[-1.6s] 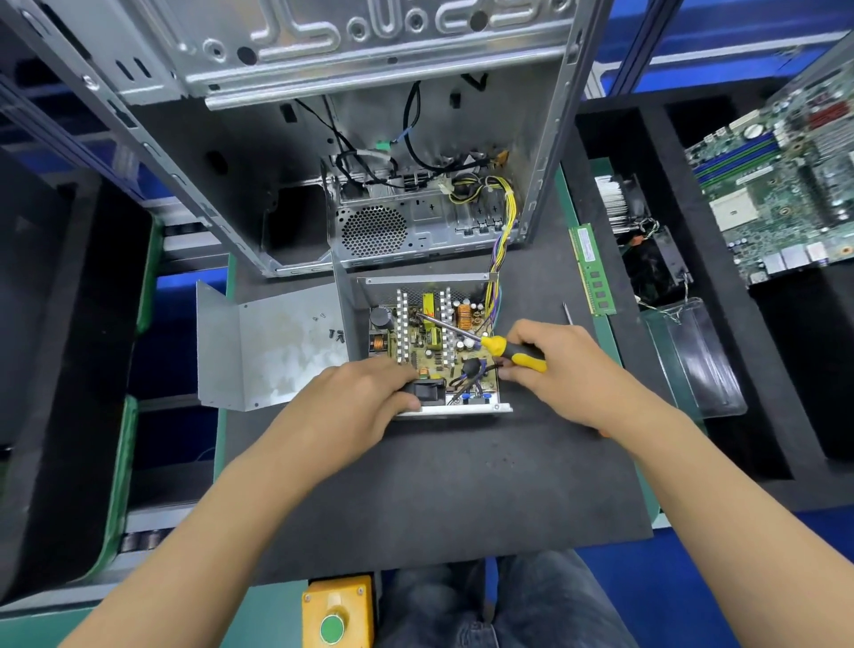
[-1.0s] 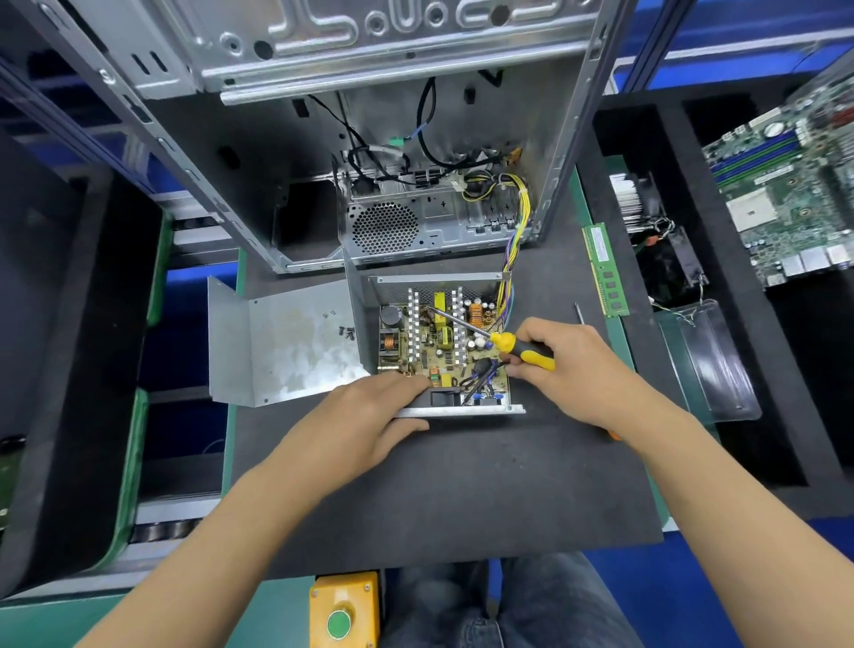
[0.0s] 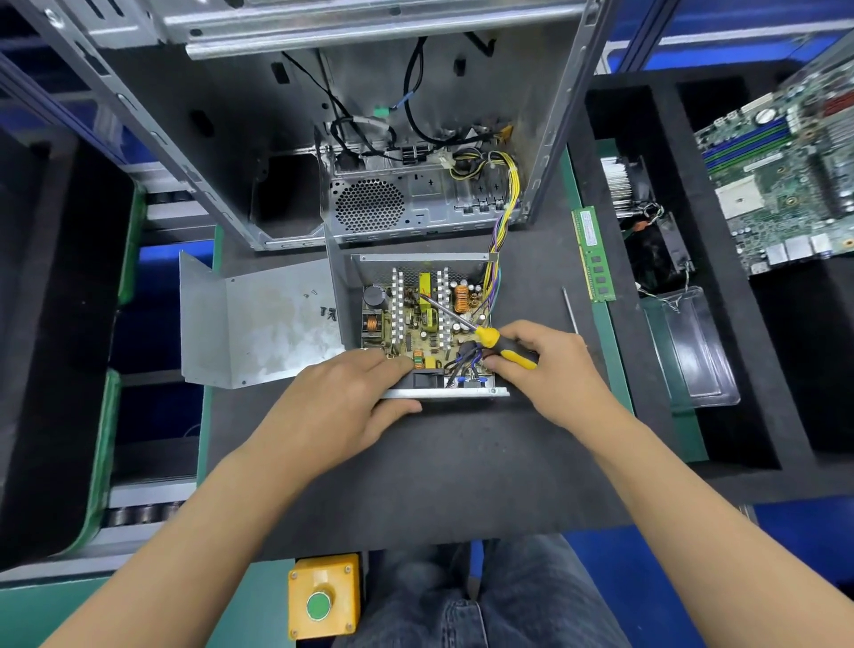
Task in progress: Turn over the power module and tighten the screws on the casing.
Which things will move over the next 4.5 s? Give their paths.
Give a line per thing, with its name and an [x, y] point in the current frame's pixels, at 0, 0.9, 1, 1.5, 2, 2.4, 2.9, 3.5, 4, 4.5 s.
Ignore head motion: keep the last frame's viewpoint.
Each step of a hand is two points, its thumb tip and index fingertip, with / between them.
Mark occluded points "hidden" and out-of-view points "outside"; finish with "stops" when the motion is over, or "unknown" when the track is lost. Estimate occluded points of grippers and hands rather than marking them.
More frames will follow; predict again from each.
yellow and black screwdriver: [488, 337] [474, 361] [467, 360] [512, 341] [550, 333] [551, 336] [549, 340] [543, 349] [548, 359] [547, 364]
bunch of small black screws: [327, 313] [327, 313] [327, 313] [327, 313] [332, 306] [307, 306] [308, 347] [309, 397] [313, 403] hidden
left hand: [415, 399]/[405, 360] [417, 399]/[409, 358] [417, 399]/[409, 358] [409, 410]/[397, 349] [331, 309]/[333, 299] [315, 311]/[318, 304] [318, 305]/[325, 300] [312, 407]/[315, 400] [330, 407]/[330, 383] [333, 375]/[345, 372]
right hand: [482, 360]/[485, 347] [495, 376]/[490, 367] [499, 372]/[495, 372] [503, 366]/[511, 363] [535, 343]/[555, 373] [537, 348]/[554, 378] [536, 350]/[548, 369] [533, 359]/[540, 380] [550, 380]/[555, 377] [544, 377]/[549, 377]

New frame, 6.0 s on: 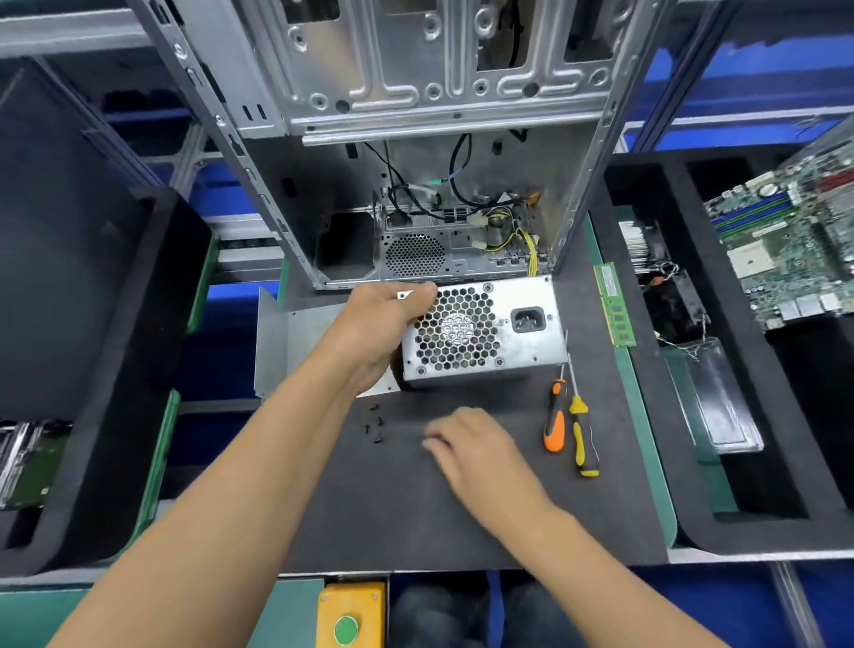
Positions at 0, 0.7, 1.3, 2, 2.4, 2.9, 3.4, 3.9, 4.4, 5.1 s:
yellow and black screwdriver: [578, 408] [578, 408] [578, 408] [578, 408] [578, 408] [577, 402] [686, 281] [565, 203] [553, 205] [503, 213]
left hand: [432, 289]/[435, 302] [437, 296]/[447, 301] [435, 302]/[443, 302] [433, 296]/[444, 300] [433, 288]/[444, 298] [435, 295]/[443, 307] [440, 296]/[448, 293] stops
right hand: [429, 443]/[434, 436] [426, 415]/[418, 414] [516, 287]/[507, 285] [503, 289]/[496, 284] [494, 284]/[492, 268] [558, 459]/[588, 427] [746, 269]/[723, 278] [606, 189]/[586, 200] [597, 190]/[579, 199] [514, 180]/[528, 171]

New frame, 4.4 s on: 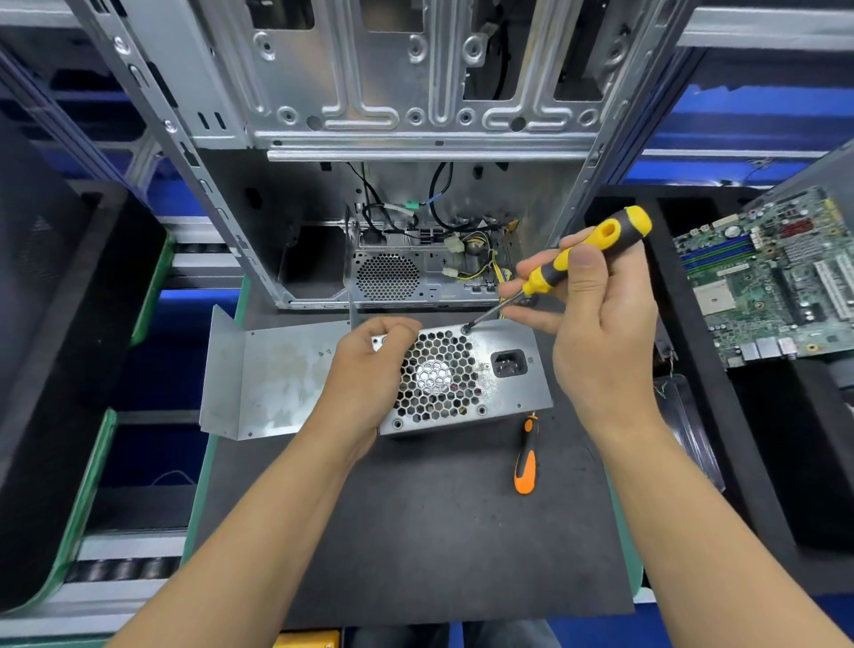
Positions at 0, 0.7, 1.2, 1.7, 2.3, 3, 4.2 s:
yellow and black screwdriver: [548, 275] [495, 306] [480, 320] [470, 308] [462, 346] [465, 329] [473, 305]
left hand: [416, 324]/[425, 325] [416, 321]/[424, 326] [410, 316]/[418, 323] [408, 316]/[417, 318] [408, 315]/[418, 319] [423, 320]/[427, 325] [451, 347]/[433, 323]
right hand: [585, 239]/[565, 247] [500, 227]/[515, 217] [453, 259]/[505, 240] [470, 279]/[492, 255] [452, 249]/[515, 242] [474, 246]/[538, 242] [467, 291]/[491, 251]

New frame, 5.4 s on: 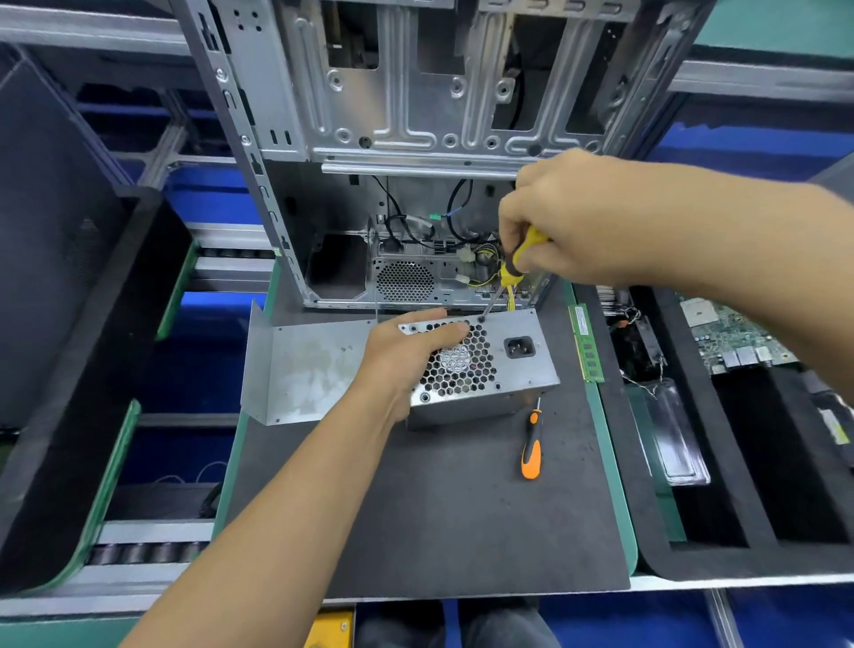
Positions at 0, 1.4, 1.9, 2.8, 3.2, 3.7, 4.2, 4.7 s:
silver power supply unit: [478, 363] [484, 372] [483, 372] [490, 379] [486, 374] [494, 381] stops
yellow and black screwdriver: [514, 269] [526, 286] [515, 287] [515, 290] [517, 288] [522, 290] [526, 295] [554, 248]
left hand: [469, 331]/[453, 318] [465, 347]/[444, 329] [463, 348]/[443, 330] [465, 353]/[447, 333] [463, 350]/[442, 334] [342, 456]/[348, 446] [351, 418]/[355, 414] [445, 359]/[452, 356]
right hand: [514, 268]/[513, 263] [535, 295]/[517, 276] [485, 259]/[544, 260] [475, 253]/[554, 251] [511, 274]/[526, 274] [515, 276]/[526, 270] [495, 286]/[522, 268] [560, 181]/[598, 216]

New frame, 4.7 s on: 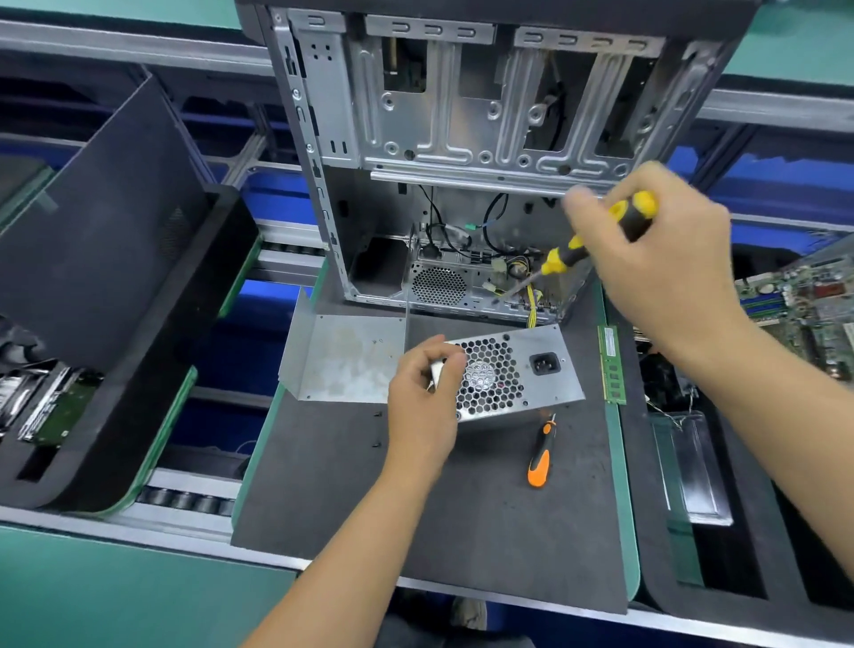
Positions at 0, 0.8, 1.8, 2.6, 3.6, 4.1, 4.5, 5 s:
silver power supply unit: [504, 374] [493, 369] [488, 371] [487, 370] [496, 369] stops
yellow and black screwdriver: [563, 258] [493, 345] [486, 341] [489, 328] [510, 289] [476, 295] [448, 289] [447, 292]
left hand: [460, 355]/[466, 353] [434, 343]/[443, 336] [460, 360]/[451, 331] [458, 363]/[448, 333] [456, 365]/[449, 333] [454, 365]/[446, 333] [454, 360]/[440, 323] [456, 366]/[444, 335]
right hand: [571, 197]/[607, 231] [450, 345]/[438, 342] [442, 335]/[438, 334] [457, 338]/[447, 332] [553, 203]/[550, 252] [508, 207]/[507, 259] [444, 247]/[445, 257] [438, 276]/[452, 267]

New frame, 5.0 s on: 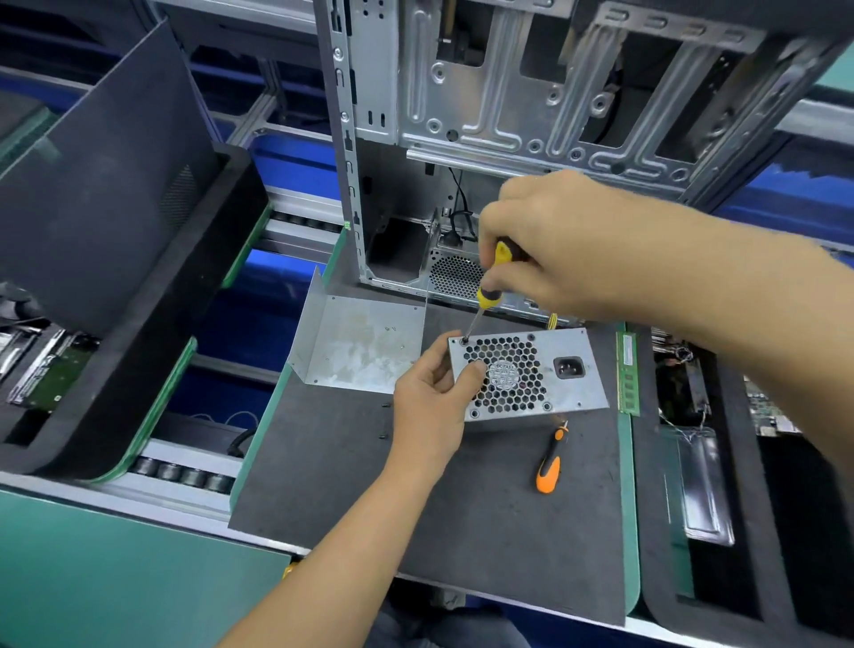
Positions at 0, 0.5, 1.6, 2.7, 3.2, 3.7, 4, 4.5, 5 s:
silver power supply unit: [526, 375] [527, 378] [542, 389] [533, 381] [530, 375] [534, 378] [533, 376] [533, 380] [530, 386]
yellow and black screwdriver: [490, 293] [499, 308] [510, 308] [497, 312] [495, 308] [507, 304] [502, 301] [528, 290] [530, 336]
left hand: [479, 366]/[470, 334] [477, 365]/[469, 334] [480, 370]/[480, 341] [478, 370]/[477, 341] [477, 366]/[482, 339] [477, 369]/[478, 340] [476, 365]/[462, 332] [482, 368]/[453, 330] [365, 431]/[369, 422]
right hand: [482, 275]/[496, 266] [489, 267]/[546, 269] [541, 281]/[543, 283] [496, 277]/[527, 281] [491, 286]/[537, 282] [509, 286]/[529, 269] [537, 280]/[514, 279] [518, 276]/[571, 298] [540, 343]/[526, 358]

